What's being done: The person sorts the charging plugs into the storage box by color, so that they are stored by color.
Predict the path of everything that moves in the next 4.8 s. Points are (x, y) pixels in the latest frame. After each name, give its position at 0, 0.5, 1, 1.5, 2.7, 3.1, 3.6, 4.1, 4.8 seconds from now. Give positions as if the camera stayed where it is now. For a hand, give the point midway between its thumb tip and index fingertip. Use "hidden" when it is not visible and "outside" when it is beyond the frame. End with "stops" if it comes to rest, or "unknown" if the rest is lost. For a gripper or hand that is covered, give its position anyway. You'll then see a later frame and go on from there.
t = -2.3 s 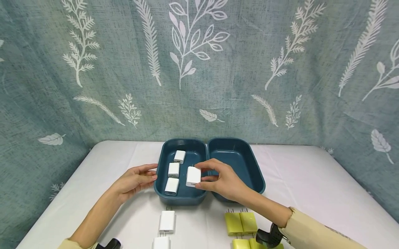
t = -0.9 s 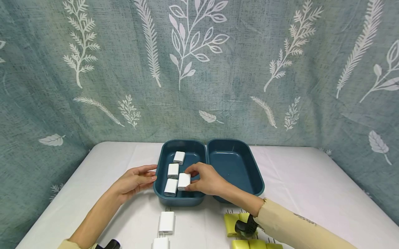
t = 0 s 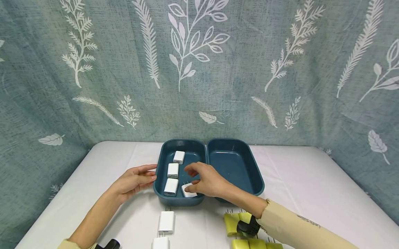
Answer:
right hand: (190, 178) (189, 182) (185, 196) (182, 213) (177, 222) (174, 223) (175, 221) (177, 220) (178, 219)

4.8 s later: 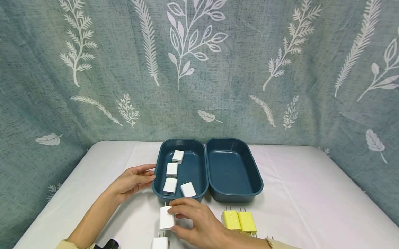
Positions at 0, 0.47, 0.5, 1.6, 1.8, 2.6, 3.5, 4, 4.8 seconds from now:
white charging plug: (166, 217) (171, 213) (172, 212) (189, 170) (191, 167) (186, 167) (194, 177) stops
right hand: (176, 217) (181, 212) (181, 212) (198, 169) (199, 166) (192, 166) (193, 164) (193, 168) (185, 194)

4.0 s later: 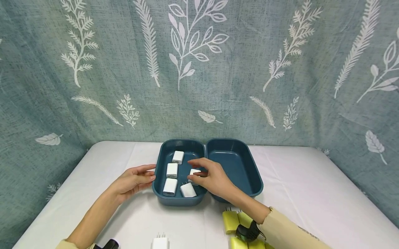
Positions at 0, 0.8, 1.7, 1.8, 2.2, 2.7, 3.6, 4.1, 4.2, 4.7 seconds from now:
white charging plug: (160, 243) (160, 243) (160, 243) (160, 243) (159, 244) (159, 245) (161, 242) (165, 235) (166, 234) (169, 222)
right hand: (193, 168) (185, 194) (174, 237) (174, 237) (170, 243) (168, 243) (170, 241) (173, 231) (174, 229) (178, 219)

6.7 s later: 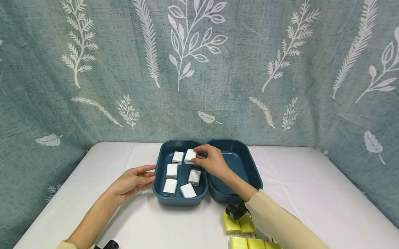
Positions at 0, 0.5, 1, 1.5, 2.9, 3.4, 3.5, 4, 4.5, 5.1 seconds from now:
right hand: (197, 155) (196, 151) (193, 151) (193, 151) (220, 155) (254, 174) (259, 181) (274, 223) (274, 245) (275, 237)

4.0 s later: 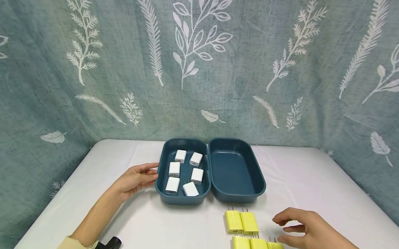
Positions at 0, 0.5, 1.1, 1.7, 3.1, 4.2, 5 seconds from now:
yellow charging plug: (276, 246) (276, 247) (277, 241) (263, 210) (225, 177) (225, 184) (225, 184)
right hand: (277, 224) (277, 246) (278, 238) (266, 207) (229, 173) (231, 176) (244, 194)

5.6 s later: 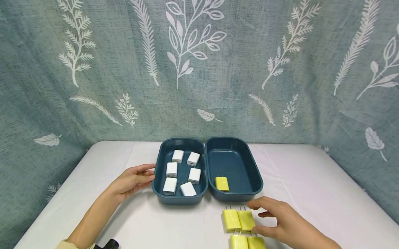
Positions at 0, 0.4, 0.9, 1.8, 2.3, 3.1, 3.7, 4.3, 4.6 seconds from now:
yellow charging plug: (247, 221) (247, 221) (247, 221) (246, 220) (249, 214) (257, 210) (254, 193) (248, 179) (242, 177)
right hand: (251, 214) (248, 219) (248, 219) (246, 217) (250, 210) (258, 206) (259, 190) (251, 176) (245, 174)

